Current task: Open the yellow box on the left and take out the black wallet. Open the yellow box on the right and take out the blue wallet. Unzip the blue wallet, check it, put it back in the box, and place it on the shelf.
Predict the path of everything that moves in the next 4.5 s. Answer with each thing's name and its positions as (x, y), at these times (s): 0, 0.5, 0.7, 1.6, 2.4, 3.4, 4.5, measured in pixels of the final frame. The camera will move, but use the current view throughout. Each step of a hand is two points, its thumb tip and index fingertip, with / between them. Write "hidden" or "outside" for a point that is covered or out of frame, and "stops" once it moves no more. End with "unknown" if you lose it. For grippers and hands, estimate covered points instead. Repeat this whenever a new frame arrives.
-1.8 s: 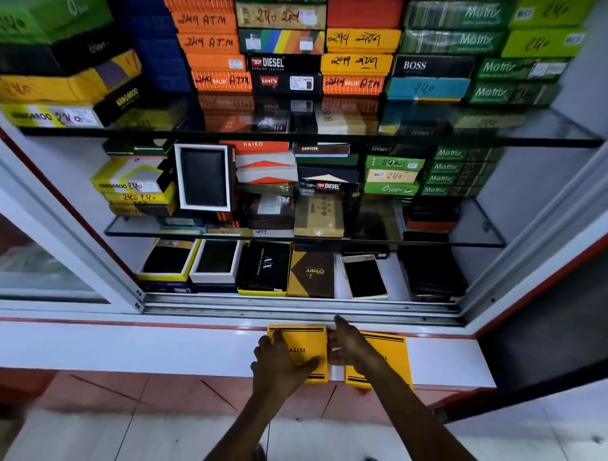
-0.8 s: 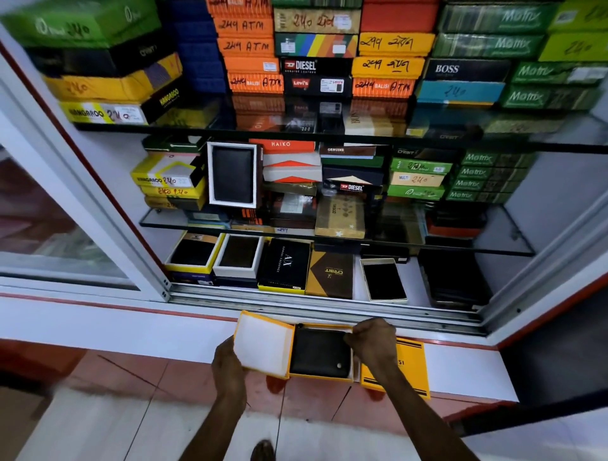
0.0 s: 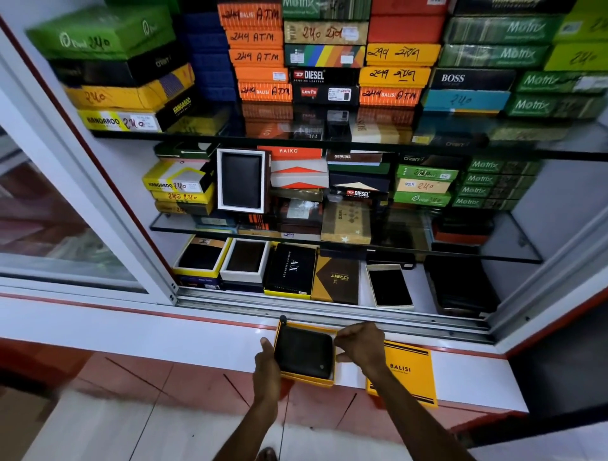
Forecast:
yellow wallet box: (306, 353) (310, 357) (305, 353) (320, 353) stops
yellow wallet box: (402, 376) (397, 373) (401, 374) (410, 374) (396, 369) (419, 365) (419, 365)
yellow Balisi box lid: (402, 374) (396, 370) (401, 371) (393, 353) hidden hidden hidden
black zip wallet: (306, 352) (313, 357) (298, 353) (320, 354) stops
blue zip wallet: hidden hidden hidden (411, 376) (386, 366) (398, 314) (380, 248)
left hand: (263, 338)/(280, 347) (293, 329)/(295, 332) (340, 329)/(342, 333) (404, 334)/(391, 350) (366, 338)/(371, 348) (383, 296)/(389, 290) (355, 223)/(355, 232)
right hand: (335, 343)/(336, 342) (379, 350)/(379, 347) (433, 352)/(430, 358) (437, 375)/(432, 383) (411, 355)/(408, 360) (434, 309)/(440, 294) (450, 224)/(445, 220)

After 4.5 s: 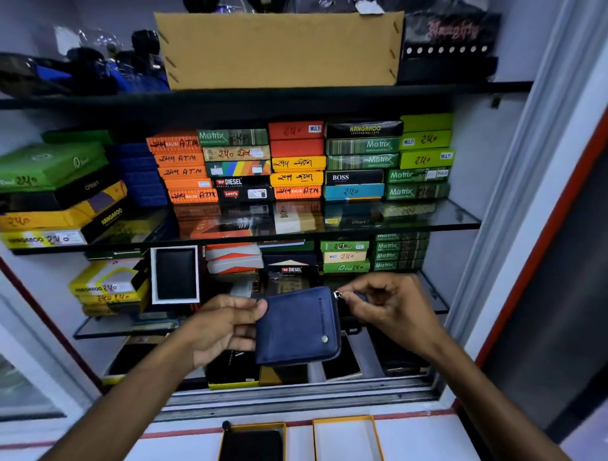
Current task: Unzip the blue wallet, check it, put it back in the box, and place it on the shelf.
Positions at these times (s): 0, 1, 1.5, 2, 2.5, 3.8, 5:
yellow wallet box: (347, 441) (347, 441) (347, 441) (347, 441) (347, 441) (343, 392) (338, 264)
blue zip wallet: (297, 326) (298, 313) (306, 333) (318, 351) (320, 343) (342, 393) (338, 265)
left hand: (268, 307)/(276, 313) (290, 324)/(292, 323) (283, 333)/(292, 315) (291, 337)/(302, 333) (279, 359)/(287, 348) (322, 386)/(310, 374) (235, 380)/(235, 369)
right hand: (344, 297)/(340, 295) (308, 346)/(305, 341) (353, 312)/(347, 311) (344, 293)/(331, 296) (361, 359)/(356, 347) (378, 381)/(373, 373) (322, 382)/(314, 373)

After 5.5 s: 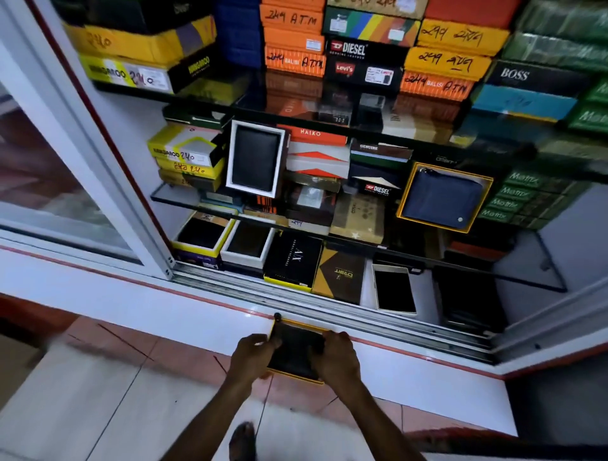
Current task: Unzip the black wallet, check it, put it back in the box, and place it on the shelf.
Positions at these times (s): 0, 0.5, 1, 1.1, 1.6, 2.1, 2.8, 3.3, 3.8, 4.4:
black zip wallet: (296, 351) (299, 333) (326, 289) (330, 283) (350, 200) (362, 196) (410, 303) (387, 254) (355, 282) (301, 349)
left hand: (279, 338)/(271, 338) (285, 309)/(287, 317) (314, 261)/(323, 256) (315, 250)/(324, 246) (301, 196)/(324, 204) (314, 206)/(331, 199) (365, 253)/(385, 250) (334, 258)/(344, 235) (302, 283)/(309, 251) (283, 335)/(282, 333)
right hand: (307, 345)/(319, 343) (312, 327)/(326, 323) (340, 246)/(330, 230) (347, 232)/(342, 221) (366, 249)/(368, 255) (359, 252)/(355, 245) (365, 213)/(359, 211) (403, 283)/(403, 251) (379, 304)/(386, 271) (324, 359)/(325, 358)

